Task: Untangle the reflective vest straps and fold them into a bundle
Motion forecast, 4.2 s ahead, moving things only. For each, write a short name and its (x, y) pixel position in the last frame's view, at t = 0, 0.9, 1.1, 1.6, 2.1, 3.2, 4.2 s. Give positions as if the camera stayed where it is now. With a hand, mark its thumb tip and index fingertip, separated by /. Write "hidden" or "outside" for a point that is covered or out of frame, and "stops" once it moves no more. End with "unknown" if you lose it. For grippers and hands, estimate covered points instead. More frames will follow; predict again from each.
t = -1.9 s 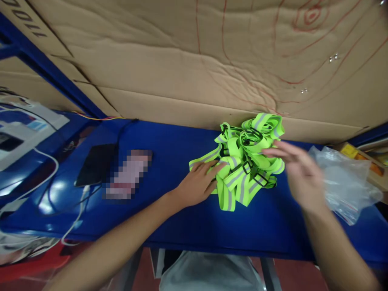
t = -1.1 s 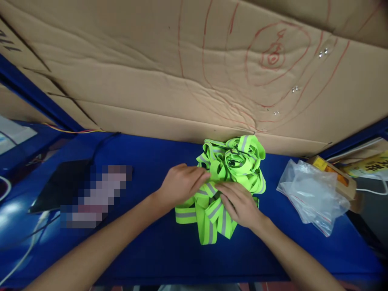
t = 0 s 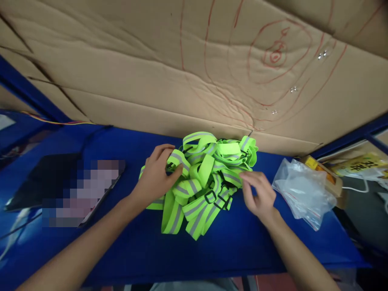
neon green reflective strap vest: (233, 166) (273, 147) (282, 140) (196, 148) (186, 162) (212, 173) (220, 167)
pile of neon green reflective vests: (197, 182) (202, 180) (175, 197) stops
left hand: (182, 162)/(178, 153) (191, 165)/(190, 142) (259, 182)/(254, 130) (180, 89)/(204, 93) (131, 78)/(133, 54) unknown
right hand: (244, 182)/(238, 172) (292, 124)/(287, 124) (299, 103)/(284, 101) (218, 180)/(209, 158) (237, 143)/(233, 140) (203, 186)/(206, 182) (218, 143)/(219, 122)

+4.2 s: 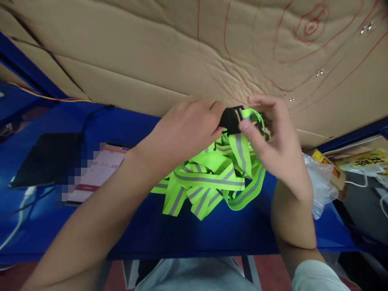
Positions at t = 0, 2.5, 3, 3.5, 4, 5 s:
neon green reflective strap vest: (236, 154) (220, 218) (220, 207) (225, 218) (210, 199) (212, 203)
left hand: (220, 128)/(222, 118) (194, 199)/(209, 189) (179, 199)/(187, 190) (194, 216)/(213, 212) unknown
right hand: (240, 127)/(240, 104) (293, 204)/(283, 189) (249, 206)/(244, 193) (240, 216)/(238, 195) (271, 189)/(265, 193) (242, 203)/(233, 199)

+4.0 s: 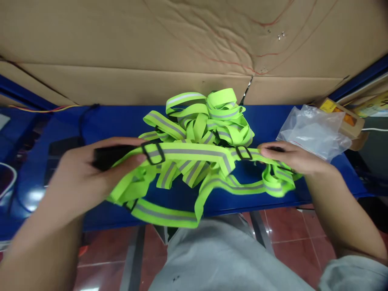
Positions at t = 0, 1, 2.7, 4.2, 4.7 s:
right hand: (259, 150)/(259, 157) (236, 170)/(227, 168) unknown

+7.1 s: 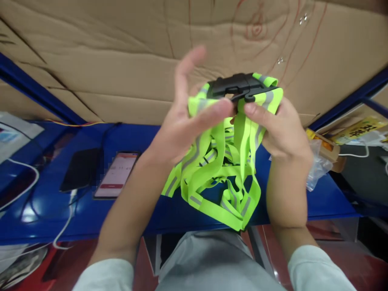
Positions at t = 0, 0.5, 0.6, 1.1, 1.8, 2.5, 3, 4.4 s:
neon green reflective strap vest: (227, 145) (224, 155) (227, 155) (221, 150) (221, 152) (223, 152) (232, 152) (219, 144)
right hand: (240, 104)/(238, 101) (241, 100)/(234, 107) (243, 93)/(233, 105) (241, 99)/(218, 117) (228, 117)/(228, 123) (230, 120)/(223, 122) (226, 143)/(224, 129) (224, 119)/(219, 119)

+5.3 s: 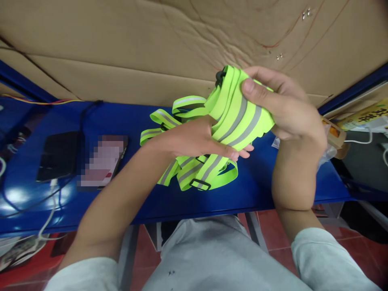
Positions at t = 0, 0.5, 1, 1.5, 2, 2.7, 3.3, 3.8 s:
neon green reflective strap vest: (233, 121) (222, 129) (218, 132) (228, 112) (224, 124) (231, 104) (246, 107) (247, 96)
left hand: (242, 152)/(251, 146) (243, 151)/(245, 143) (225, 138)/(222, 141) (239, 149)/(242, 136) (236, 142)/(234, 124) (246, 134)/(247, 122) (244, 143)/(248, 121) (253, 142)/(250, 131)
right hand: (242, 98)/(231, 84) (210, 133)/(212, 116) (214, 134)/(209, 103) (222, 98)/(233, 103) (232, 82)/(222, 84) (224, 88)/(229, 63) (259, 67)/(253, 95) (255, 60)/(257, 49)

